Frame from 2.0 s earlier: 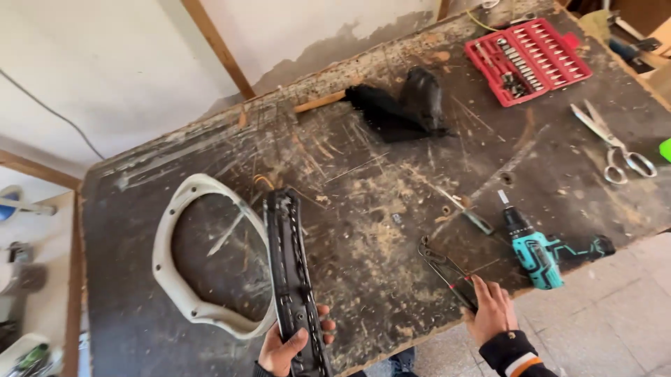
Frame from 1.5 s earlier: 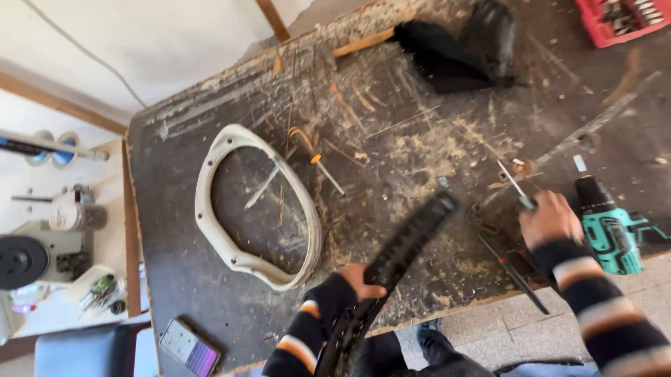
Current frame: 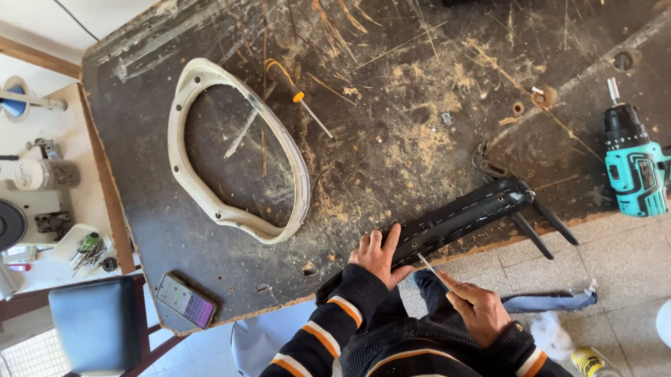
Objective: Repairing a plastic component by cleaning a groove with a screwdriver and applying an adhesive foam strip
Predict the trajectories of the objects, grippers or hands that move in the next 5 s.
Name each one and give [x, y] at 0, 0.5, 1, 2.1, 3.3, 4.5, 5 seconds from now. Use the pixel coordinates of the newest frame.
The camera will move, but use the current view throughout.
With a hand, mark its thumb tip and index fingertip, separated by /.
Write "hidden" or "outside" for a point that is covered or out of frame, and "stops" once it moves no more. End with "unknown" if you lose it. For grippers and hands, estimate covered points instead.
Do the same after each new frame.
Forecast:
long black stapled trim piece: [425, 232] [423, 236] [425, 237] [425, 218] [393, 242] [397, 259] [394, 261]
green-handled screwdriver: [443, 281] [440, 273] [439, 277] [435, 262] [447, 277] [444, 305] [438, 301]
left hand: [413, 265]/[395, 224] [408, 267]/[395, 225] [411, 268]/[396, 226] [411, 263]/[390, 223] [403, 293]/[406, 262] [411, 324]/[417, 304] [397, 326]/[413, 306]
right hand: [449, 296]/[441, 270] [446, 280]/[436, 267] [445, 293]/[434, 269] [441, 280]/[434, 258] [461, 292]/[446, 263] [479, 324]/[446, 298] [469, 317]/[441, 296]

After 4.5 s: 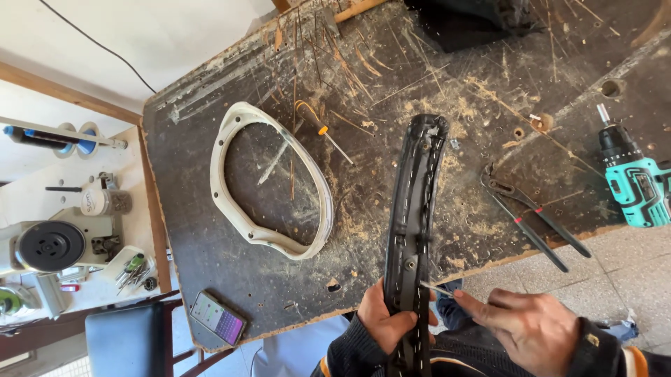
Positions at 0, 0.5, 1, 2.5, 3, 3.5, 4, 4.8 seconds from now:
long black stapled trim piece: [409, 257] [407, 259] [412, 258] [407, 265] [408, 264] [408, 269] [394, 257] [431, 273]
green-handled screwdriver: [453, 295] [447, 294] [449, 293] [455, 315] [451, 311] [444, 317] [448, 313] [423, 341]
left hand: [424, 315]/[429, 297] [411, 317]/[425, 301] [421, 316]/[433, 298] [421, 326]/[434, 311] [422, 322]/[418, 291] [419, 334]/[436, 305] [414, 310]/[413, 284] [425, 344]/[436, 323]
right hand: [490, 320]/[456, 294] [480, 315]/[451, 294] [470, 322]/[458, 288] [477, 341]/[464, 307] [482, 338]/[457, 312] [460, 342]/[445, 314] [474, 338]/[454, 310] [451, 356]/[431, 331]

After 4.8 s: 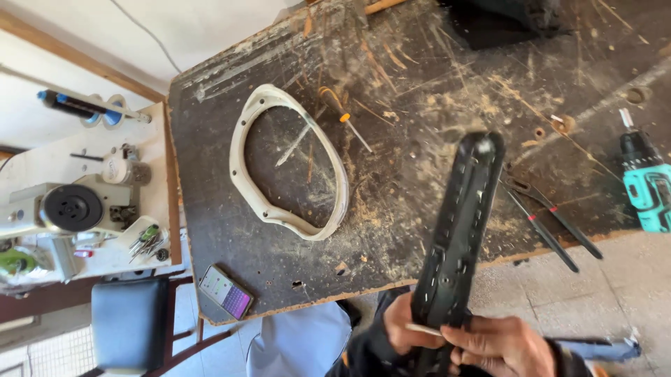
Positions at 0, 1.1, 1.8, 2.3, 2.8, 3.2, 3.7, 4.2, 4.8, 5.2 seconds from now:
long black stapled trim piece: [451, 267] [412, 223] [422, 212] [428, 210] [445, 221] [429, 223] [410, 218] [420, 222] [415, 224] [394, 225]
green-handled screwdriver: [438, 333] [449, 281] [465, 275] [467, 273] [474, 284] [467, 286] [462, 289] [458, 295] [452, 293] [453, 292]
left hand: [442, 334]/[452, 317] [416, 332]/[412, 286] [427, 327]/[423, 284] [430, 328]/[428, 280] [421, 330]/[433, 286] [424, 344]/[435, 297] [428, 336]/[440, 306] [434, 341]/[432, 299] [421, 346]/[432, 313] [420, 331]/[435, 306]
right hand: [466, 350]/[447, 324] [467, 305]/[449, 277] [497, 291]/[468, 271] [499, 295]/[472, 271] [512, 308]/[475, 280] [494, 303]/[468, 279] [484, 315]/[469, 284] [492, 322]/[464, 298] [478, 310]/[457, 290] [471, 314]/[459, 283]

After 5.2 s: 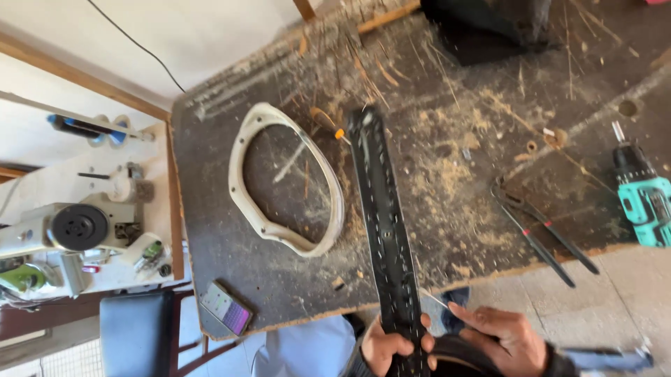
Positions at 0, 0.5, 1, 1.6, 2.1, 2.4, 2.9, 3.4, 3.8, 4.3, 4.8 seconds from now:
long black stapled trim piece: [388, 239] [408, 233] [409, 232] [411, 238] [398, 239] [412, 236] [422, 243] [388, 245] stops
green-handled screwdriver: [448, 306] [450, 307] [451, 309] [451, 310] [455, 316] [454, 322] [452, 328] [449, 323] [447, 327] stops
left hand: [415, 346]/[430, 321] [428, 351]/[428, 319] [430, 352]/[425, 316] [416, 361]/[432, 334] [421, 351]/[436, 327] [427, 359]/[435, 328] [419, 371]/[430, 338] [417, 356]/[427, 332] [420, 367]/[427, 336] [419, 370]/[419, 334] [420, 369]/[426, 334]
right hand: [465, 328]/[453, 297] [481, 342]/[455, 306] [474, 360]/[454, 308] [484, 329]/[454, 305] [473, 336]/[460, 305] [482, 348]/[460, 320] [477, 373]/[455, 327] [468, 349]/[453, 317] [471, 352]/[451, 325] [475, 363]/[450, 332] [465, 375]/[451, 330]

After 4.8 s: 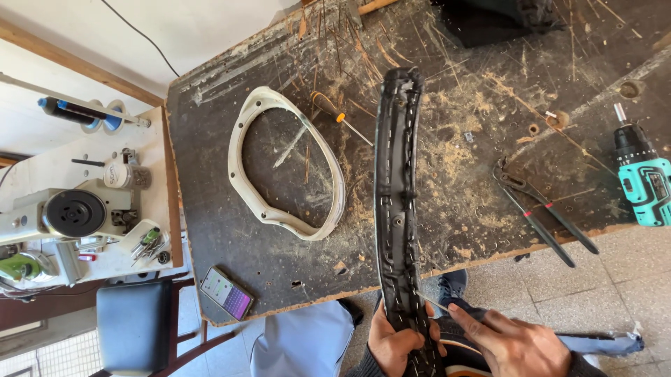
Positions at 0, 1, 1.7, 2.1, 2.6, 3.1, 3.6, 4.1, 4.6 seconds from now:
long black stapled trim piece: [396, 223] [387, 234] [391, 223] [404, 231] [368, 230] [389, 224] [395, 225] [374, 221] [379, 219]
green-handled screwdriver: [449, 310] [446, 300] [448, 320] [448, 325] [445, 321] [451, 332] [443, 331] [454, 326] [456, 328]
left hand: [424, 344]/[429, 311] [414, 336]/[424, 303] [419, 345]/[424, 313] [413, 351]/[425, 325] [413, 330]/[422, 309] [420, 339]/[423, 314] [417, 343]/[427, 321] [418, 329]/[421, 295] [420, 330]/[425, 299]
right hand: [467, 352]/[453, 308] [461, 329]/[446, 300] [481, 350]/[453, 320] [470, 343]/[447, 317] [464, 340]/[449, 308] [480, 374]/[455, 331] [467, 353]/[446, 328] [476, 350]/[458, 317] [482, 353]/[459, 323]

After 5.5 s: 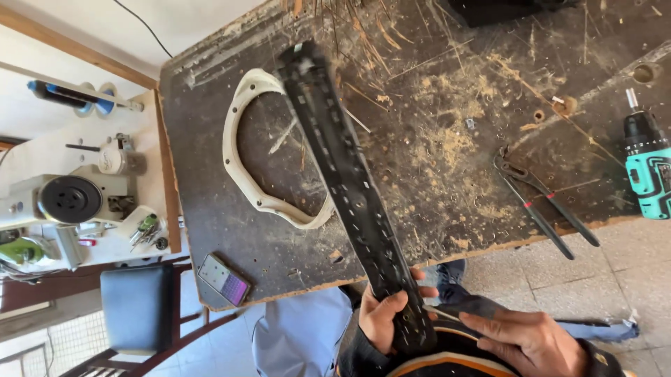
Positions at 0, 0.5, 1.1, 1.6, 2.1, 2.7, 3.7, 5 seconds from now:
long black stapled trim piece: [356, 206] [357, 209] [383, 203] [396, 210] [367, 223] [357, 197] [386, 200] [333, 197]
green-handled screwdriver: [457, 318] [462, 324] [463, 331] [459, 333] [444, 318] [458, 324] [461, 335] [460, 325]
left hand: [408, 295]/[415, 274] [404, 287]/[416, 282] [410, 291]/[416, 286] [414, 297]/[427, 297] [407, 285]/[419, 271] [403, 278]/[414, 276] [410, 288]/[417, 287] [385, 275]/[401, 266]
right hand: [481, 345]/[461, 313] [488, 352]/[468, 318] [496, 364]/[470, 329] [494, 357]/[464, 331] [464, 344]/[445, 317] [484, 349]/[463, 319] [484, 365]/[463, 330] [493, 349]/[468, 324]

